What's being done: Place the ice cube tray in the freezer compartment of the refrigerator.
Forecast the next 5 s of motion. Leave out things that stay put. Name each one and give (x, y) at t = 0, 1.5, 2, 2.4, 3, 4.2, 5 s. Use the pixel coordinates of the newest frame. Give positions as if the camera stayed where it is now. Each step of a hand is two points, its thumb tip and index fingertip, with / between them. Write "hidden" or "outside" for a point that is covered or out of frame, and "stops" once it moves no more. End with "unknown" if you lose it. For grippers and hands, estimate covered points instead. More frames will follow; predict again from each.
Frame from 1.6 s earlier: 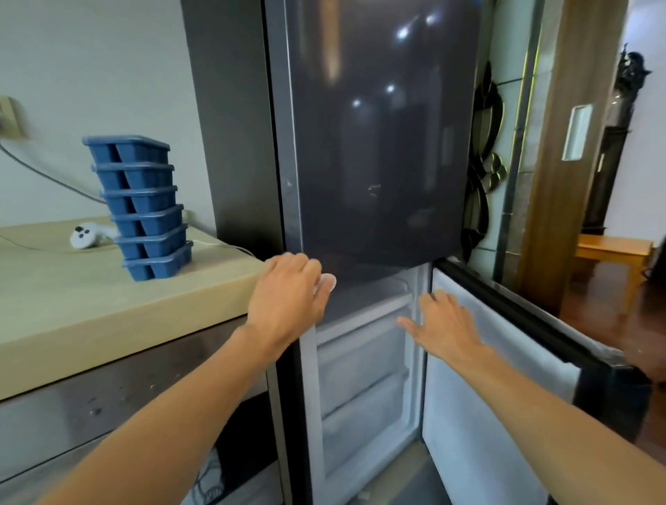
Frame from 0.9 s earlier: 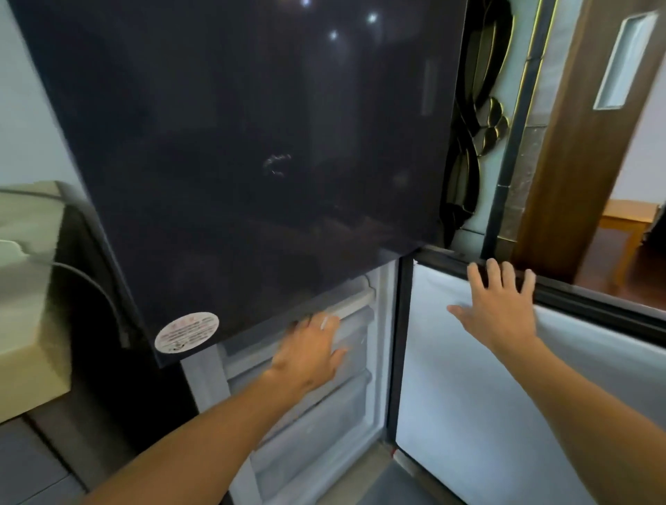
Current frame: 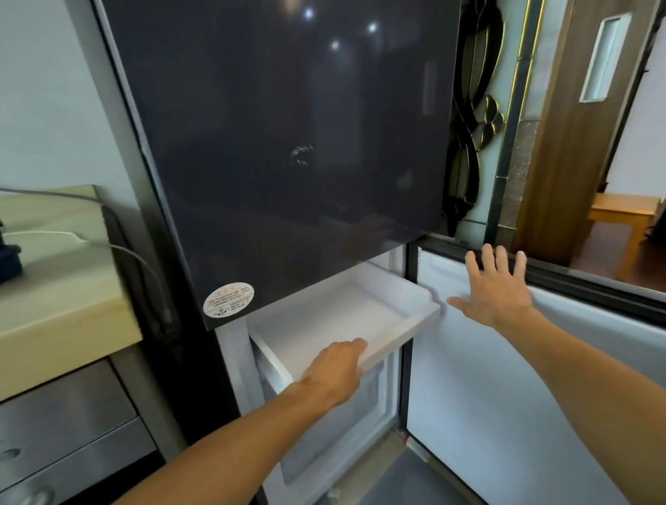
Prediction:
freezer door: (531, 380) hidden hidden hidden (508, 357) stops
white freezer drawer: (341, 321) hidden (332, 338) stops
blue ice cube tray: hidden outside outside outside (365, 292) (359, 289) (356, 283)
blue ice cube tray: outside outside outside outside (290, 289) (335, 301) (336, 295)
left hand: (357, 365)/(362, 344) outside outside outside (288, 315)/(278, 286) (345, 316)/(337, 300) (335, 334)/(328, 317)
right hand: (444, 294)/(470, 248) outside outside outside/(10, 103) (367, 301)/(368, 292) (369, 302)/(367, 296) (353, 289)/(364, 305)

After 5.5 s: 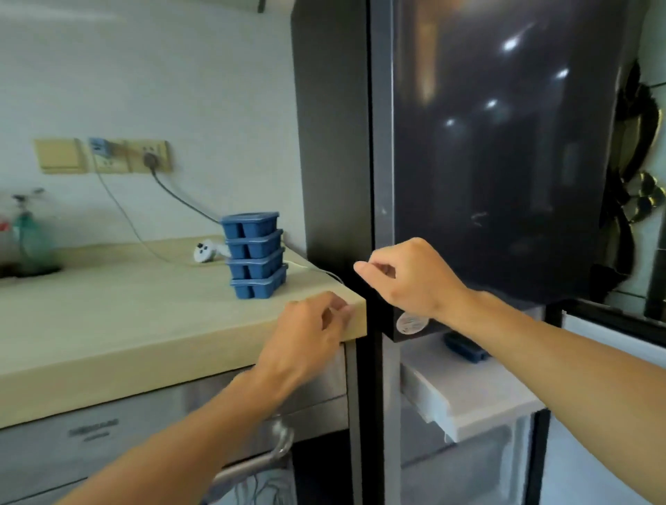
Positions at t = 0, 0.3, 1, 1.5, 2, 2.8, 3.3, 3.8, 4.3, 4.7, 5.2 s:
blue ice cube tray: (251, 224) (253, 227) (299, 219) (357, 255) (490, 344) (465, 369) (457, 360) (450, 350) stops
blue ice cube tray: (255, 246) (255, 246) (265, 244) (287, 234) (442, 305) (429, 357) (421, 359) stops
left hand: (349, 305)/(352, 313) (240, 268)/(243, 287) (271, 246)/(250, 218) (290, 244)/(287, 226) (464, 327)/(450, 298) (458, 364)/(447, 358) (440, 378)/(438, 374) (438, 375)/(429, 358) (453, 372)/(442, 360) (454, 367)/(449, 359) (317, 289)/(317, 304)
right hand: (358, 263)/(393, 288) (231, 214)/(260, 211) (285, 221)/(302, 228) (363, 258)/(359, 246) (503, 354)/(495, 344) (470, 377)/(473, 366) (483, 373)/(485, 369) (473, 362)/(475, 361) (504, 358)/(503, 361) (479, 353)/(493, 368) (320, 257)/(347, 286)

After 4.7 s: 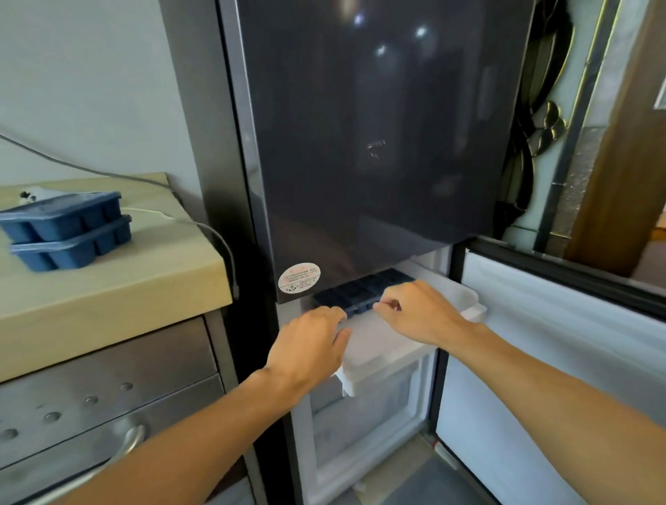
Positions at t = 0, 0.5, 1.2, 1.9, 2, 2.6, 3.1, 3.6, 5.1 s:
white freezer drawer: (385, 331) (385, 331) (385, 331) (385, 331) (385, 331) (385, 331) (385, 331) (385, 331) (366, 299)
blue ice cube tray: (62, 216) (62, 216) (98, 203) (238, 223) (263, 232) (422, 303) (434, 307) (426, 301) hidden
blue ice cube tray: (73, 247) (73, 247) (73, 247) (150, 222) (179, 219) (368, 309) (389, 313) (406, 317) hidden
left hand: (347, 324)/(346, 314) (107, 255)/(120, 275) outside (113, 227)/(123, 236) (148, 228)/(154, 235) (368, 322)/(362, 313) (405, 315)/(393, 318) (419, 329)/(408, 314) (330, 373)/(334, 338)
right hand: (377, 303)/(390, 318) (109, 203)/(176, 245) (37, 218)/(83, 205) (216, 239)/(224, 215) (248, 250)/(252, 226) (422, 314)/(436, 302) (437, 313)/(446, 302) (437, 313)/(433, 307) (391, 317)/(394, 295)

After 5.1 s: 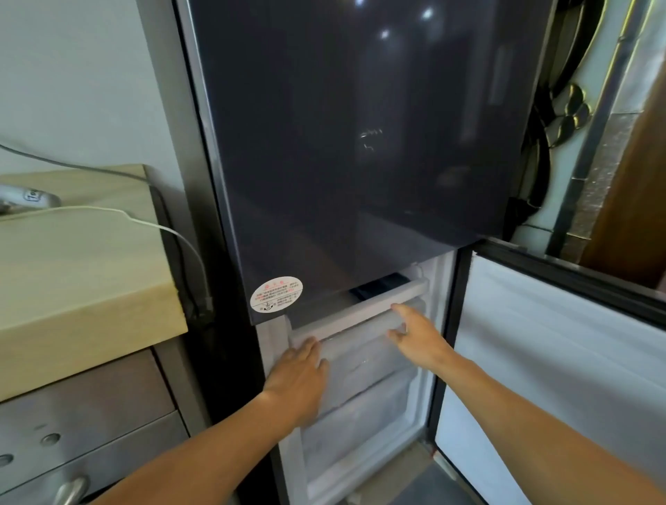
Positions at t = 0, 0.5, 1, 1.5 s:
freezer door: (552, 375) (604, 422) (566, 414) (482, 398)
left hand: (317, 393)/(323, 352) (401, 366)/(393, 358) (408, 357)/(394, 356) (242, 334)/(231, 304)
right hand: (387, 330)/(391, 303) (590, 319)/(622, 292) (652, 365)/outside (466, 347)/(526, 371)

